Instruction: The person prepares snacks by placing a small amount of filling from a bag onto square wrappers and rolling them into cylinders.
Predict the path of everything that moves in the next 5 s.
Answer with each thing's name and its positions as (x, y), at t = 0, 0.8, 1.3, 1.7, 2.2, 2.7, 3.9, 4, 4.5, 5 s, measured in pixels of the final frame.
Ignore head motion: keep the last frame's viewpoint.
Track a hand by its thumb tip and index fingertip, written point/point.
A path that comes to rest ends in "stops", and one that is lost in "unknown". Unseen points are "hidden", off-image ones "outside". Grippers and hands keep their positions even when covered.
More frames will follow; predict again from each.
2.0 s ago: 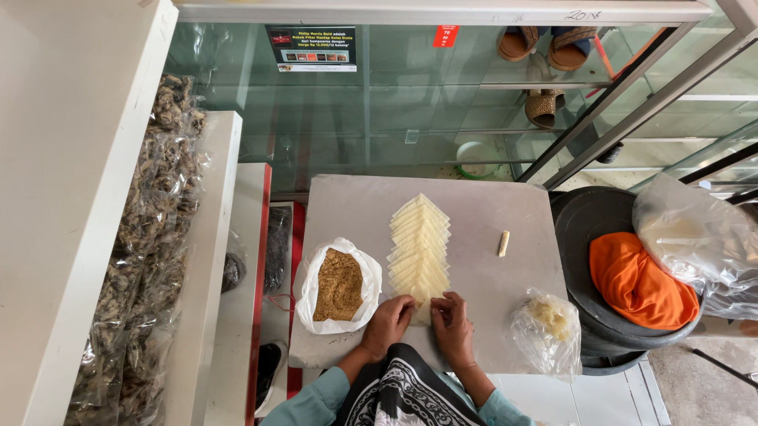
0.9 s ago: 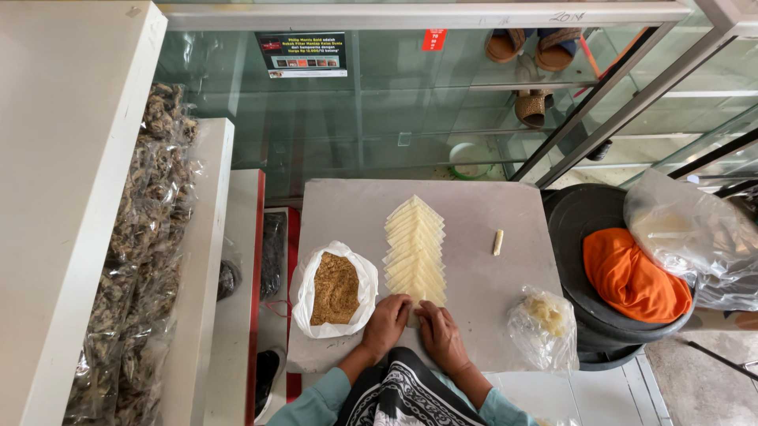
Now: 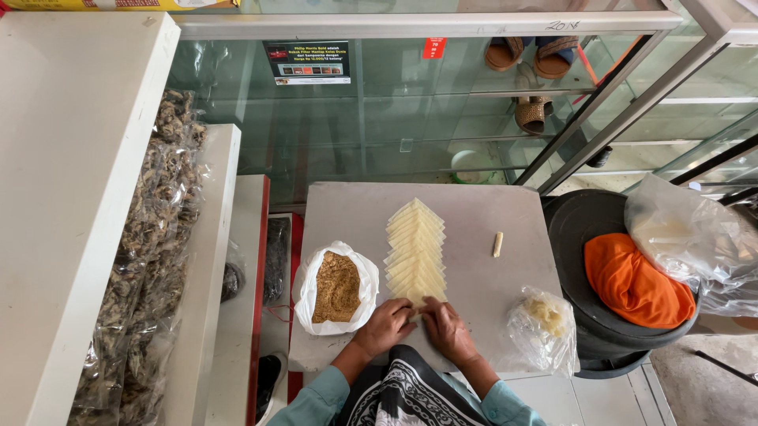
left hand: (413, 325)/(411, 312) (410, 304)/(409, 296) (408, 304)/(411, 301) (409, 312)/(411, 301) (415, 306)/(412, 303) (414, 303)/(411, 300) (411, 296)/(406, 294) (410, 296)/(406, 294) (408, 287)/(405, 284) (403, 291)/(404, 283)
right hand: (426, 315)/(426, 297) (421, 304)/(430, 281) (425, 311)/(426, 297) (422, 313)/(420, 295) (422, 305)/(428, 285) (423, 310)/(424, 294) (421, 304)/(421, 294) (422, 303)/(423, 291) (424, 322)/(414, 302) (421, 315)/(410, 289)

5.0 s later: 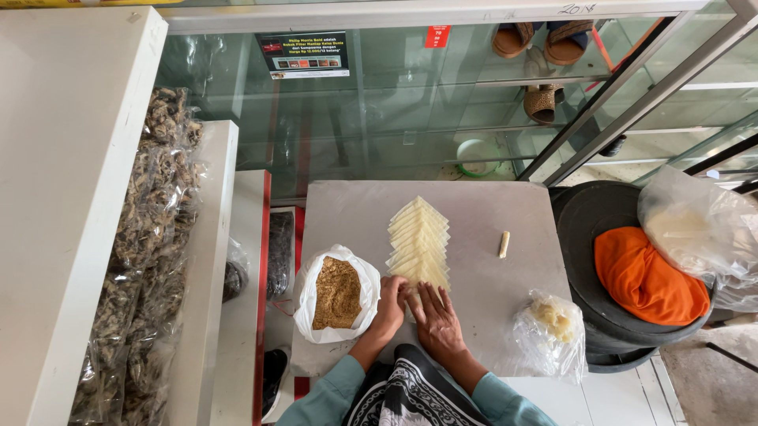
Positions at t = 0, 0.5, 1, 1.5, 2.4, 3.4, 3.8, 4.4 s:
pale rolled snack wrapper: (417, 293) (418, 285) (420, 282) (461, 248) (473, 233) stops
left hand: (404, 291)/(405, 282) (401, 315)/(406, 304) (404, 316)/(407, 305) (406, 316)/(408, 306) (406, 322)/(406, 306) (401, 333)/(404, 311) (403, 337)/(404, 318) (406, 327)/(406, 319)
right hand: (423, 315)/(412, 290) (418, 287)/(415, 257) (420, 288)/(424, 263) (470, 250)/(482, 233) (572, 326)/(581, 319) (339, 308)/(330, 281) (336, 294)/(328, 278) (411, 290)/(426, 272)

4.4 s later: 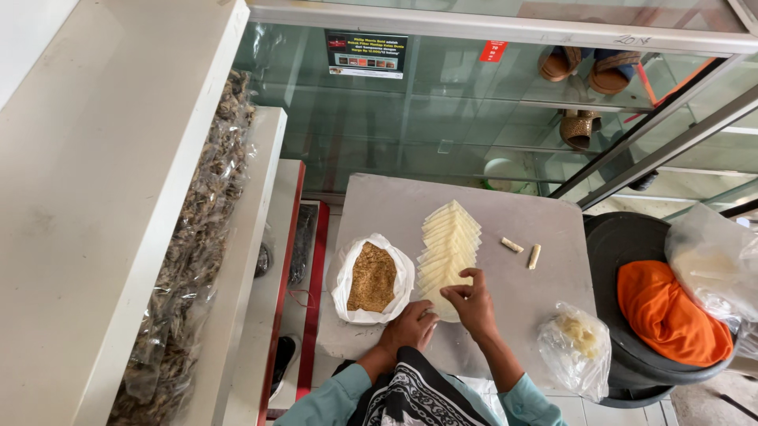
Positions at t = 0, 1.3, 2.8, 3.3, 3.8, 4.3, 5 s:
pale rolled snack wrapper: (443, 301) (443, 301) (443, 301) (443, 301) (449, 300) (448, 302) (458, 307)
left hand: (434, 326)/(435, 319) (428, 328)/(428, 314) (431, 323)/(433, 313) (428, 315)/(428, 302) (427, 310)/(424, 304) (432, 308)/(428, 290) (451, 312)/(452, 299)
right hand: (443, 291)/(460, 275) (365, 303)/(366, 272) (453, 297)/(460, 279) (457, 299)/(463, 284) (469, 310)/(477, 293) stops

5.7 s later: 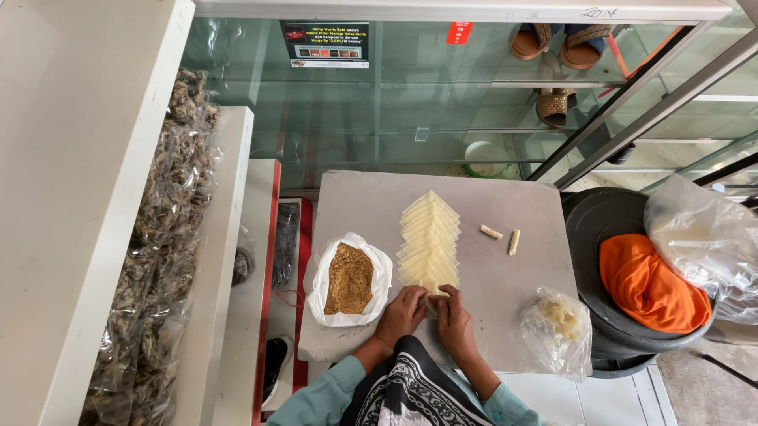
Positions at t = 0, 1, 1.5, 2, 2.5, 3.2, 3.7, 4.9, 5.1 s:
left hand: (425, 305)/(425, 291) (421, 307)/(421, 300) (423, 323)/(421, 301) (425, 314)/(418, 302) (423, 293)/(417, 293) (423, 293)/(420, 288) (424, 298)/(423, 295) (424, 290)/(419, 287) (422, 288)/(418, 286)
right hand: (440, 302)/(444, 287) (432, 307)/(436, 289) (435, 315)/(433, 300) (433, 310)/(435, 295) (435, 295)/(442, 279) (435, 308)/(434, 297) (432, 298)/(435, 284) stops

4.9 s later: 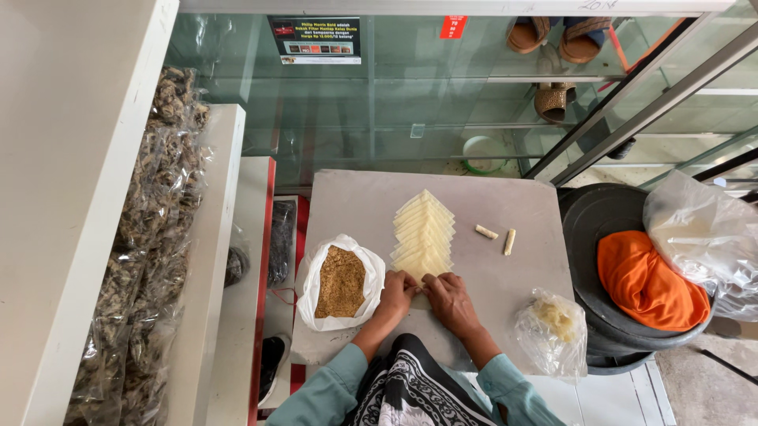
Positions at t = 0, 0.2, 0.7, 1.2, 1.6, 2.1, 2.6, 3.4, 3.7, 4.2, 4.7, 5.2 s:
pale rolled snack wrapper: (420, 286) (418, 286) (417, 286) (419, 279) (419, 266) (423, 264) (484, 233) stops
left hand: (418, 289)/(413, 286) (416, 287)/(412, 285) (414, 287)/(414, 284) (406, 302)/(408, 288) (403, 304)/(407, 288) (404, 305)/(408, 289) (404, 307)/(408, 289) (400, 311)/(407, 293) (408, 313)/(413, 300) (355, 352)/(360, 344) (320, 294)/(300, 283) (305, 283)/(309, 281)
right hand: (426, 291)/(425, 280) (424, 293)/(425, 282) (425, 313)/(416, 291) (415, 297)/(411, 271) (438, 248)/(454, 218) (425, 268)/(427, 245) (490, 246)/(499, 237) (404, 320)/(404, 311) (413, 313)/(414, 305) (376, 288)/(394, 262) (362, 278)/(376, 261) (376, 272)/(388, 261)

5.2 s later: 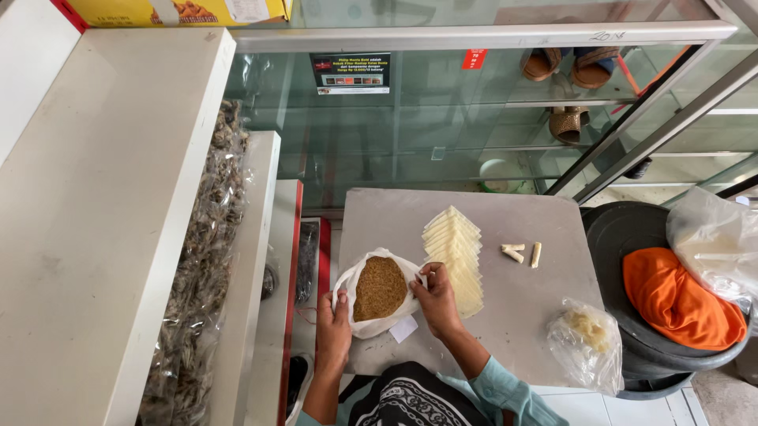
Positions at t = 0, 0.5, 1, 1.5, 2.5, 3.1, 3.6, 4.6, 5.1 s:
left hand: (342, 293)/(346, 291) (367, 311)/(355, 304) (345, 323)/(355, 318) (358, 296)/(345, 279) (321, 295)/(322, 291) (334, 327)/(371, 326) (332, 333)/(359, 328) (423, 352)/(424, 358) (449, 346)/(445, 315)
right hand: (410, 282)/(421, 272) (417, 292)/(431, 276) (429, 301)/(436, 284) (411, 285)/(416, 264) (428, 271)/(425, 261) (395, 310)/(399, 284) (407, 301)/(403, 284) (411, 287)/(410, 286) (452, 302)/(451, 296)

